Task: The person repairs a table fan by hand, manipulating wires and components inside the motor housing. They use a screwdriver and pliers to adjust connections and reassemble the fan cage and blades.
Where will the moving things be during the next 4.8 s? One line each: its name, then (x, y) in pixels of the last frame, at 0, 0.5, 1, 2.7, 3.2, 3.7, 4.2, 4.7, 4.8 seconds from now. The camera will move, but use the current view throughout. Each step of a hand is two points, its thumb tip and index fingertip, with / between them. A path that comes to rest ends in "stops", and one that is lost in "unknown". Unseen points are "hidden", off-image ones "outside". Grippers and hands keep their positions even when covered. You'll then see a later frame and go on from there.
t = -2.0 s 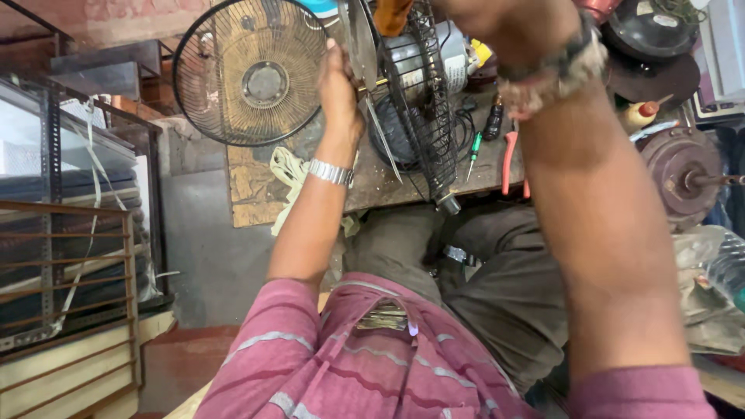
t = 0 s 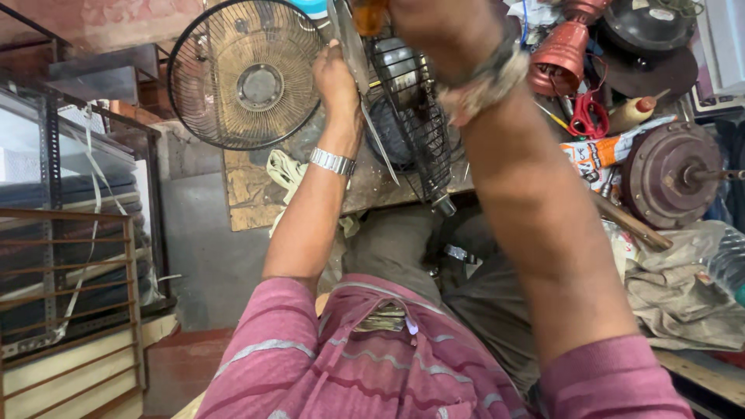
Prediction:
orange-handled screwdriver: (369, 19) hidden hidden hidden hidden hidden (630, 113) stops
left hand: (332, 34)/(350, 46) (330, 39)/(347, 51) (330, 40)/(348, 47) (330, 41)/(349, 52) (331, 31)/(351, 43) (324, 62)/(331, 56) (363, 126)/(347, 86) (365, 126)/(362, 120) (364, 136)/(345, 126)
right hand: outside/(335, 16) outside/(384, 20) (345, 15)/(341, 27) unknown

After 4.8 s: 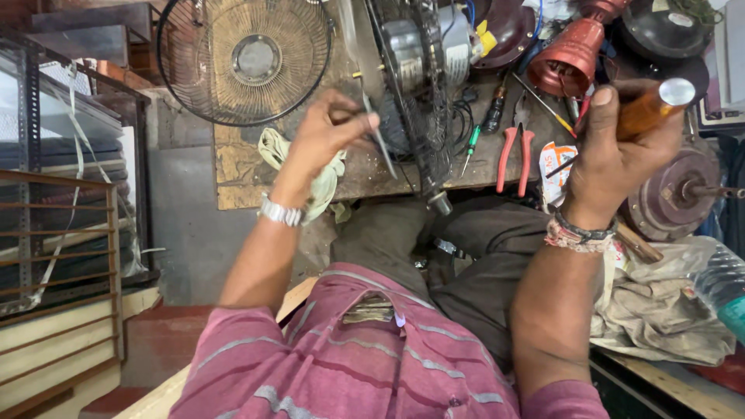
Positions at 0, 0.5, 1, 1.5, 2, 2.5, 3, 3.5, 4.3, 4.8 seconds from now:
black table fan with white blades: (410, 72) (409, 72) (409, 72) (409, 72) (409, 72) (409, 72) (409, 72) (408, 69) (404, 69) (386, 67)
orange-handled screwdriver: (634, 119) (623, 118) (633, 95) (635, 110) (568, 135) (534, 105) (536, 111) stops
left hand: (363, 122)/(343, 110) (306, 96)/(310, 88) (318, 89)/(322, 72) (319, 94)/(322, 72) (322, 94)/(320, 71) (331, 85)/(335, 79) (341, 78)/(341, 80) (310, 43)/(315, 42) (257, 21)/(271, 8) (272, 80)/(278, 98)
right hand: (605, 86)/(617, 98) (592, 97)/(607, 99) (601, 106)/(632, 78) (620, 108)/(658, 97) (566, 159)/(569, 148) (533, 139)/(530, 119) (446, 209)/(444, 158) (421, 197)/(436, 193) (472, 182)/(474, 162) (485, 118)/(488, 113)

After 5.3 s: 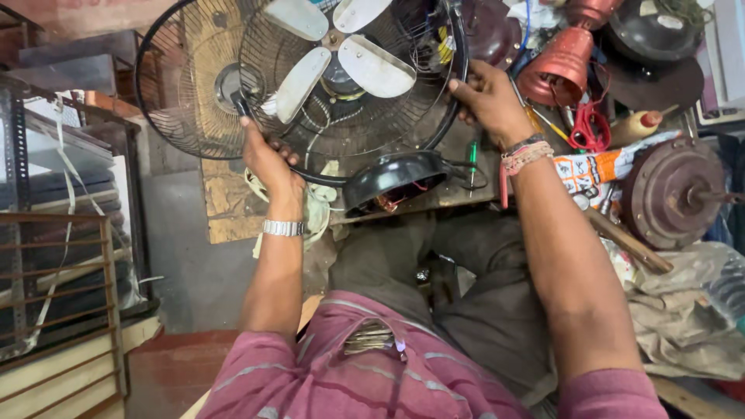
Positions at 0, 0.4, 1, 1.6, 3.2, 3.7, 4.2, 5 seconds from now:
black table fan with white blades: (349, 84) (353, 74) (361, 103) (356, 80) (353, 55) stops
left hand: (241, 120)/(263, 139) (261, 115)/(276, 123) (296, 126)/(258, 119) (366, 165)/(355, 126) (371, 187)/(321, 142) (375, 186)/(324, 141) (377, 179)/(334, 138) (368, 142)/(350, 109)
right hand: (450, 84)/(449, 76) (461, 67)/(465, 31) (502, 144)/(515, 110) (442, 136)/(443, 125) unknown

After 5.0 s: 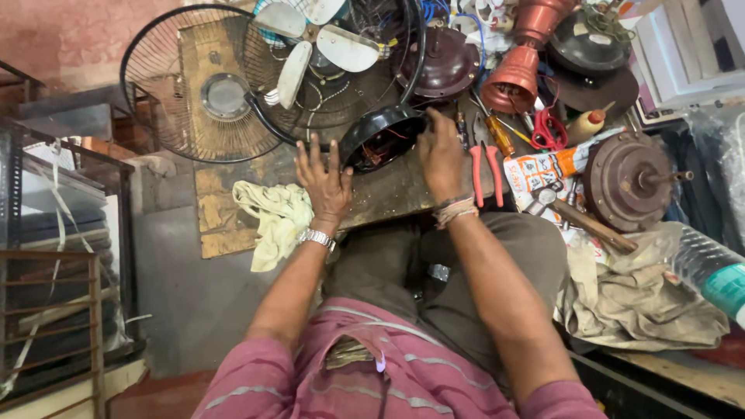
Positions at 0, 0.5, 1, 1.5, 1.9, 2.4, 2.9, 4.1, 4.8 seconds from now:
thin white wire: hidden hidden hidden hidden hidden hidden (383, 178) (395, 186) (405, 174)
left hand: (353, 160)/(335, 130) (365, 174)/(327, 137) (363, 175)/(322, 138) (354, 199)/(350, 180) (359, 179)/(361, 177) (319, 147)/(321, 151) (317, 147)/(319, 151) (377, 194)/(379, 175) (389, 187)/(390, 179)
right hand: (420, 130)/(426, 107) (369, 171)/(382, 147) (395, 180)/(397, 173) (377, 216)/(380, 208) (379, 204)/(381, 201) (380, 164)/(388, 151) (393, 207)/(391, 200) (434, 188)/(426, 190) (431, 174)/(419, 168)

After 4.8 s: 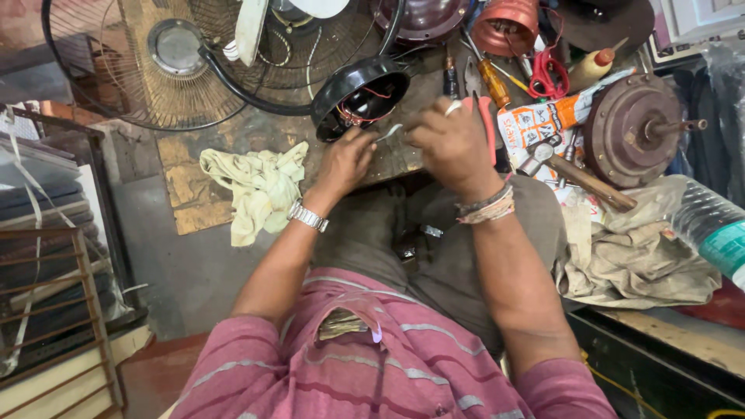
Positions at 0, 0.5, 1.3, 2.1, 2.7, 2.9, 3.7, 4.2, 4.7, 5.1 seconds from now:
thin white wire: (391, 132) (387, 133) (376, 148) (376, 144) (373, 135) (373, 136) (369, 141) (365, 140) (368, 143) (367, 137)
left hand: (375, 146)/(376, 137) (373, 141)/(372, 135) (371, 159)/(367, 149) (369, 137)/(371, 128) (364, 124)/(363, 127) (365, 122)/(362, 133) (363, 143)/(360, 133) (357, 136)/(359, 129) (361, 140)/(362, 128) (366, 143)/(362, 121)
right hand: (418, 132)/(404, 127) (404, 159)/(404, 160) (387, 135)/(393, 128) (383, 142)/(384, 131) (386, 135)/(387, 129) (380, 146)/(377, 117) (369, 146)/(368, 141) (376, 142)/(377, 134) (379, 139)/(385, 131) (378, 139)/(377, 131)

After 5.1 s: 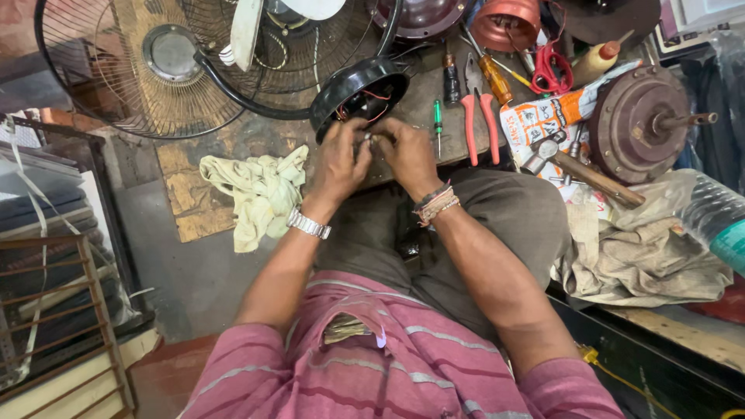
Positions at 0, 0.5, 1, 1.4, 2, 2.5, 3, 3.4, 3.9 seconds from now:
thin white wire: (368, 137) (361, 136) (366, 147) (365, 143) (371, 142) (372, 139) (373, 147) (373, 132) (393, 136)
left hand: (367, 143)/(362, 121) (359, 138)/(347, 104) (362, 146)/(364, 132) (361, 144)/(370, 128) (364, 152)/(366, 132) stops
right hand: (379, 139)/(377, 131) (370, 150)/(371, 139) (365, 148)/(375, 140) (368, 129)/(374, 117) (372, 143)/(372, 129) (374, 150)/(386, 158) (375, 147)/(380, 161) (389, 126)/(401, 146) (417, 142)/(429, 144)

